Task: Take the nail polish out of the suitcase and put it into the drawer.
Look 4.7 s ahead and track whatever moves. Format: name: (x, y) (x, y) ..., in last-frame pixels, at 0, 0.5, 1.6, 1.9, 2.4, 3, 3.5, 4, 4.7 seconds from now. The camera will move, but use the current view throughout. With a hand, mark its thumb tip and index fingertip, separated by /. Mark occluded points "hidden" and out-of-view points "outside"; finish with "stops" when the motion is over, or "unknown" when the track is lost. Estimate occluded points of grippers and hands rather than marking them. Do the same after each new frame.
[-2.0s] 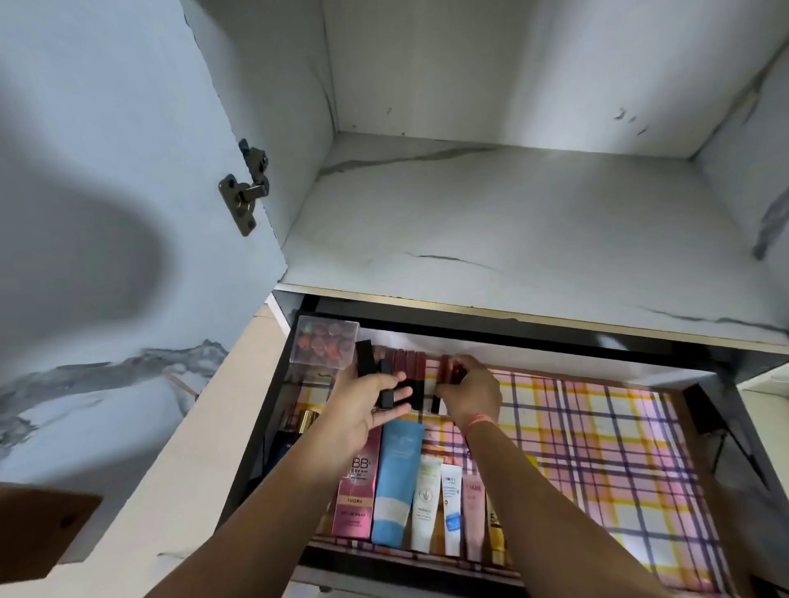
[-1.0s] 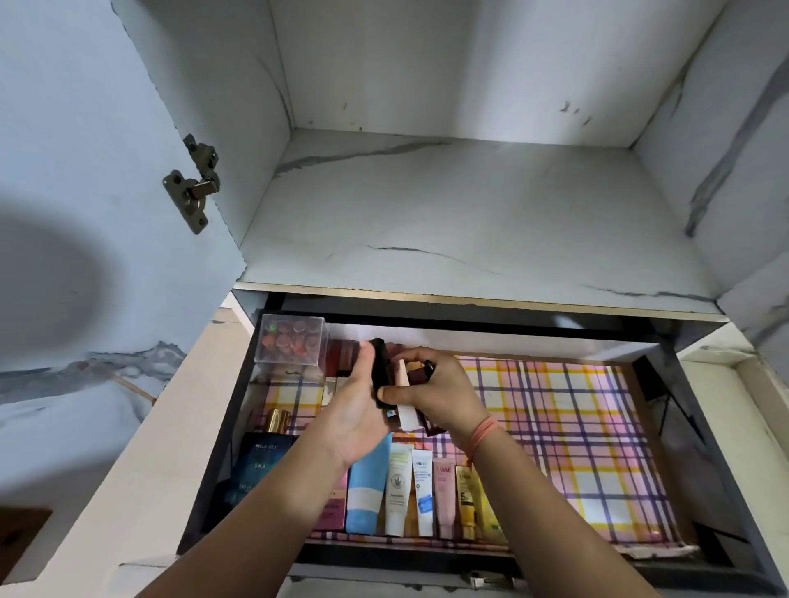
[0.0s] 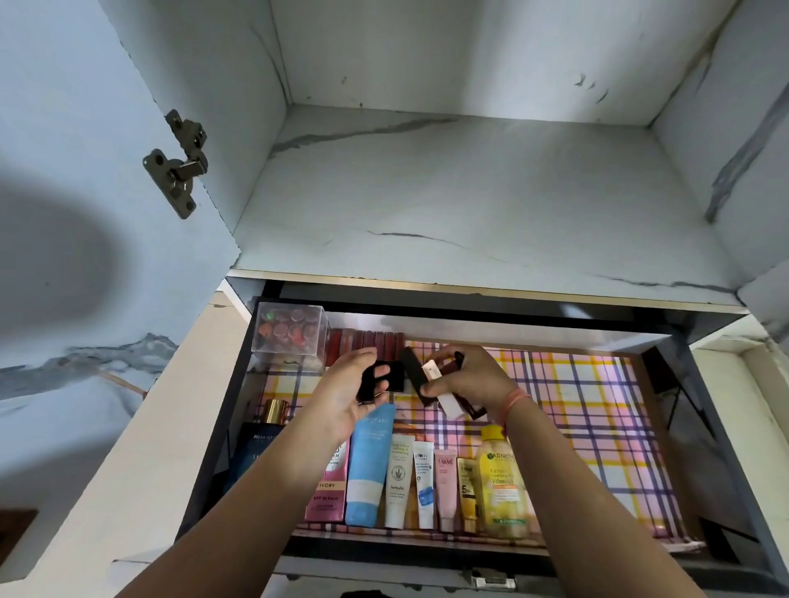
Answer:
long black lipstick: (417, 375) (399, 355) (430, 364) (415, 355) (414, 348) stops
black lipstick: (367, 382) (357, 386) (371, 390) (368, 391) (400, 393) (404, 401) (385, 380) (388, 391) (358, 409)
white and rose-gold lipstick: (441, 390) (450, 369) (440, 374) (426, 364) (425, 353) (428, 357) (416, 366) (444, 355) (434, 368)
dark brown lipstick: (469, 399) (470, 379) hidden hidden (434, 371) (438, 379) (428, 388) (426, 392) (389, 382)
small black lipstick: hidden (485, 353) hidden hidden (470, 349) (465, 357) (475, 353) (466, 359) (456, 366)
left hand: (376, 357)/(381, 353) (381, 371)/(376, 364) (377, 366)/(385, 361) (374, 367)/(383, 358) (396, 361)/(417, 363) (430, 377)/(422, 364) (416, 384)/(407, 359) (415, 390)/(413, 362) (376, 382)/(378, 373)
right hand: (422, 392)/(425, 367) (432, 360)/(444, 344) (427, 367)/(441, 347) (411, 360)/(422, 340) (426, 345)/(436, 324) (452, 343)/(447, 329) (442, 351)/(437, 338) (465, 355)/(466, 350) (432, 367)/(437, 370)

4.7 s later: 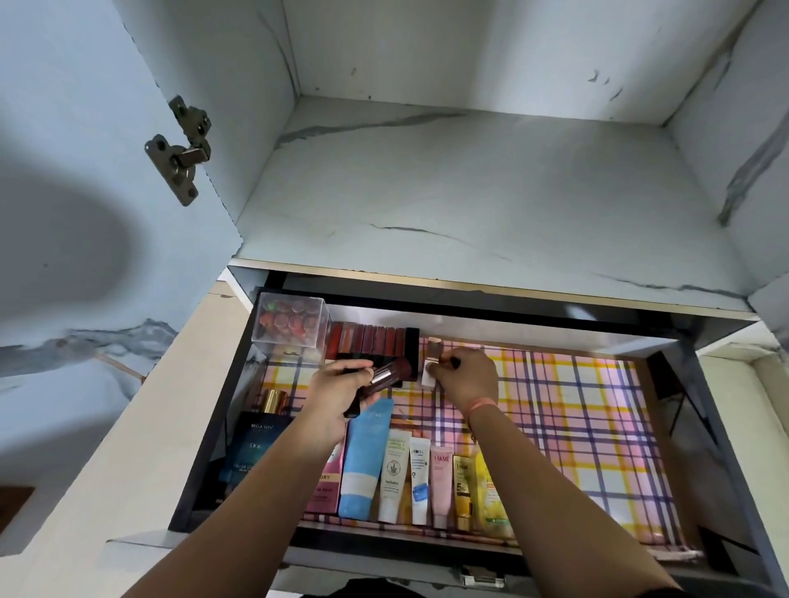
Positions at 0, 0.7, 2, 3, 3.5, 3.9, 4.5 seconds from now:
black lipstick: (354, 402) (365, 398) (398, 389) (451, 355) (447, 350) stops
white and rose-gold lipstick: (432, 364) hidden (424, 348) stops
dark brown lipstick: (386, 376) (397, 360) (441, 356) (436, 352) stops
small black lipstick: (454, 363) hidden hidden hidden (474, 354) (461, 358) (455, 354)
left hand: (373, 376)/(375, 366) (388, 366)/(383, 362) (393, 380)/(399, 360) (403, 346)/(412, 337) (413, 350)/(421, 343) (417, 350)/(424, 345) (419, 347)/(426, 343)
right hand: (430, 362)/(435, 366) (412, 336)/(412, 339) (447, 345)/(443, 345) (463, 357)/(457, 354) (477, 364)/(484, 341) (466, 364)/(475, 355) (463, 356)/(468, 353)

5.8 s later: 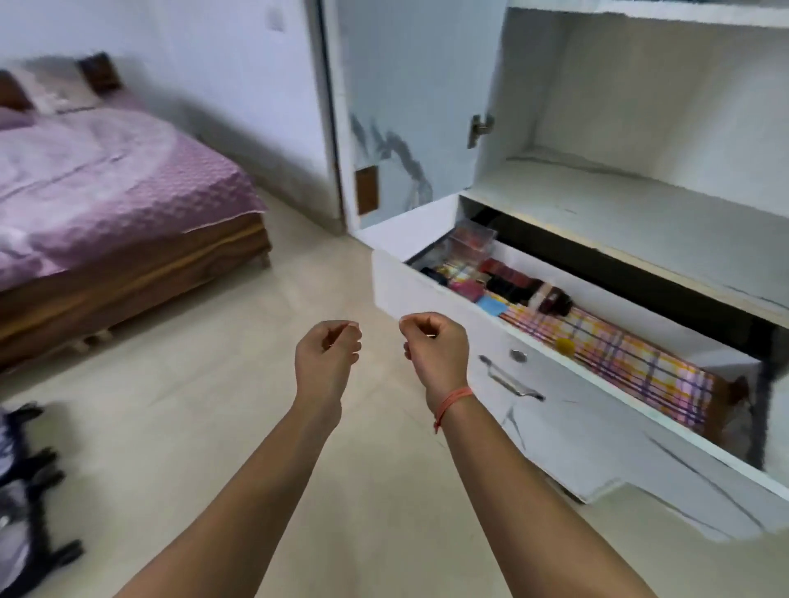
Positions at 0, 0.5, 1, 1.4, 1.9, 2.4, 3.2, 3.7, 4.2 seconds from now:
left hand: (352, 330)/(357, 326) outside outside outside outside outside outside outside outside
right hand: (400, 322)/(395, 323) outside outside outside outside outside outside outside outside

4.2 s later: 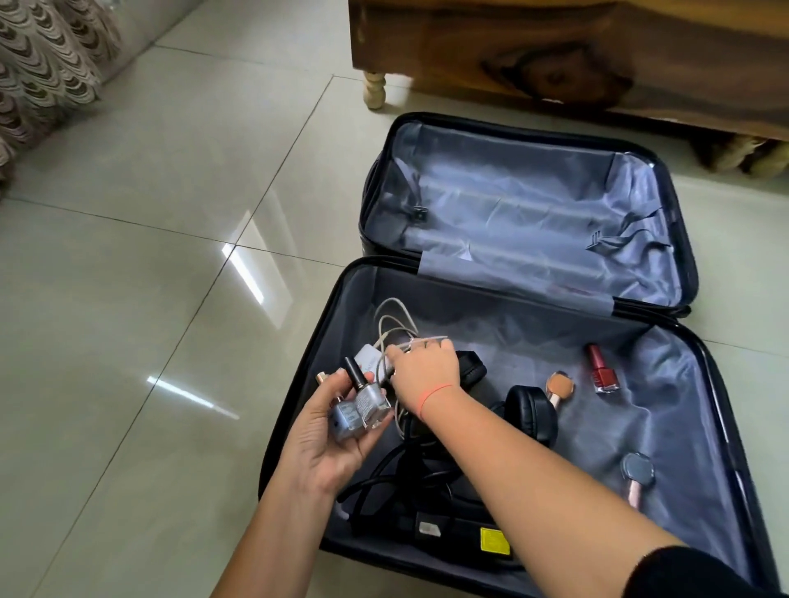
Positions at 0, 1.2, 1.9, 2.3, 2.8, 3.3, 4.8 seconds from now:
blue-grey nail polish with rose-gold cap: (343, 415) (536, 382) (544, 345) (629, 359) (626, 349) (602, 366) (766, 251)
silver nail polish with black cap: (369, 397) (533, 395) (540, 370) (604, 381) (608, 375) (595, 391) (667, 323)
white nail polish with silver cap: hidden (482, 411) (483, 391) (527, 406) (530, 398) (527, 417) (506, 411)
round copper nail polish: (560, 387) (530, 397) (566, 385) (539, 378) (551, 381) (549, 399) (499, 365)
red nail polish: (602, 372) (602, 372) (602, 372) (602, 372) (631, 416) (669, 474) outside
round dark grey nail polish: (636, 473) (636, 473) hidden hidden hidden (626, 472) (708, 335)
left hand: (358, 371)/(366, 375) (551, 374)/(548, 383) (555, 353)/(558, 351) (635, 379)/(622, 373) (646, 369)/(639, 375) (617, 383)/(617, 383) (775, 279)/(688, 282)
right hand: (398, 359)/(390, 346) (571, 411)/(598, 407) (603, 393)/(594, 395) (608, 383)/(610, 375) (608, 383)/(591, 370) (672, 459)/(668, 471) outside

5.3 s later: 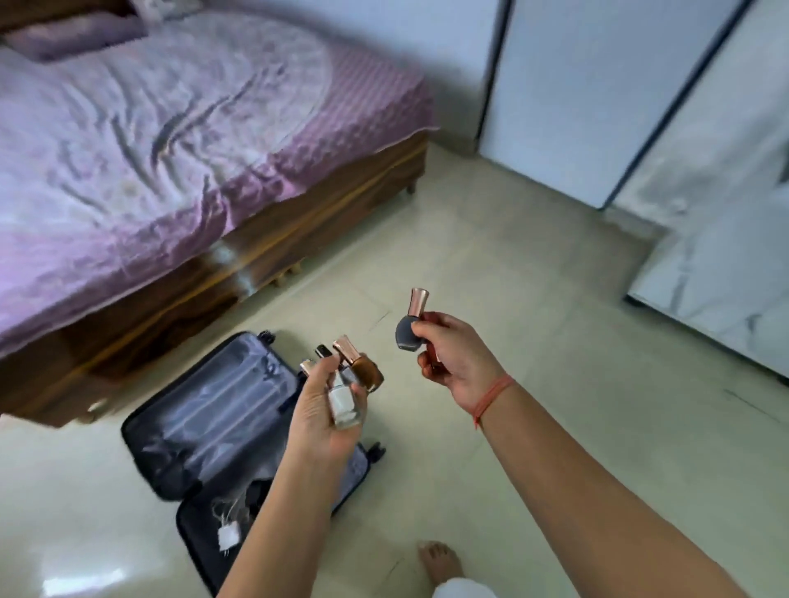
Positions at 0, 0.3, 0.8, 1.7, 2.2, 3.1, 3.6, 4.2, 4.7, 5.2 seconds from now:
blue-grey nail polish with rose-gold cap: (308, 367) (434, 342) outside outside outside outside outside outside outside outside
silver nail polish with black cap: (338, 367) (474, 360) outside hidden hidden hidden hidden outside outside outside
white nail polish with silver cap: (341, 402) (462, 397) outside outside outside outside outside outside outside outside
round copper nail polish: (361, 367) (543, 417) outside outside outside outside outside outside outside outside
red nail polish: (433, 356) (667, 451) outside outside outside outside outside outside outside outside
round dark grey nail polish: (411, 327) (642, 396) outside outside outside outside outside stops
left hand: (345, 355)/(349, 354) (489, 354)/(479, 346) outside outside outside outside outside outside outside outside
right hand: (412, 327)/(410, 324) (601, 375)/(597, 368) outside outside outside outside outside outside outside outside

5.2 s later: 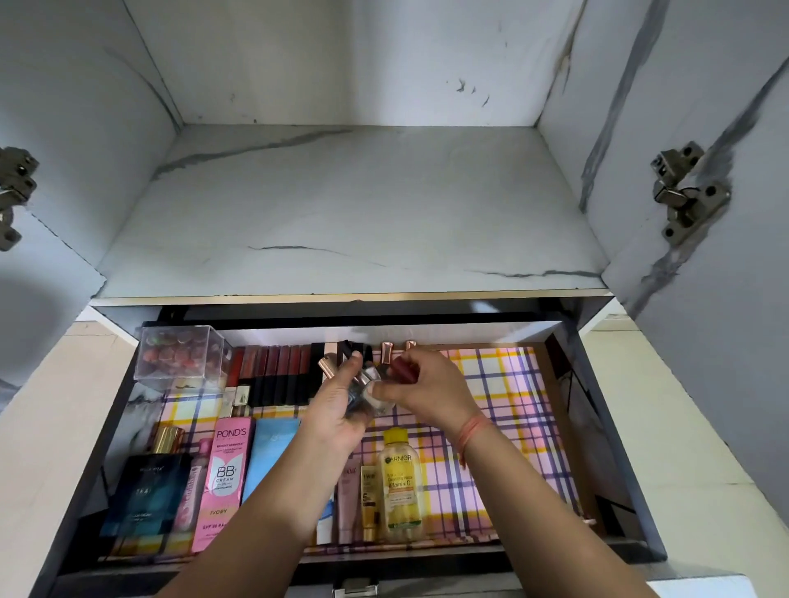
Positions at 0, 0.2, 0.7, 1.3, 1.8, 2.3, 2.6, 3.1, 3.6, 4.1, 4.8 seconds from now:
blue-grey nail polish with rose-gold cap: (343, 386) (354, 384) (373, 388) (357, 387) (365, 391) (371, 391) (375, 392) (376, 393) (378, 388) (375, 387) (379, 395)
silver nail polish with black cap: (354, 364) (359, 359) (390, 376) (375, 374) (382, 378) (389, 378) (393, 379) (394, 379) (396, 375) (392, 372) (397, 381)
white nail polish with silver cap: (374, 392) (385, 389) (448, 367) (431, 365) stops
red nail polish: (403, 371) (415, 374) (473, 363) (450, 367) (472, 374) (454, 368) (454, 364) (464, 372) (474, 356) (456, 364) (479, 365)
left hand: (369, 357)/(370, 362) (376, 353)/(381, 361) (388, 368)/(390, 367) (370, 362)/(374, 362) (379, 368)/(384, 369) (386, 365)/(389, 368) (389, 368)/(392, 370) (390, 368)/(391, 370) (391, 363)/(393, 365) (388, 362)/(391, 363) (393, 371)/(395, 371)
right hand: (368, 385)/(385, 375) (386, 386)/(402, 383) (444, 372)/(459, 381) (428, 373)/(440, 383) (465, 367)/(459, 362) (463, 367)/(474, 356) (466, 375)/(468, 362) (457, 370)/(458, 361) (462, 369)/(471, 347) (453, 391)/(460, 352) (469, 376)/(490, 362)

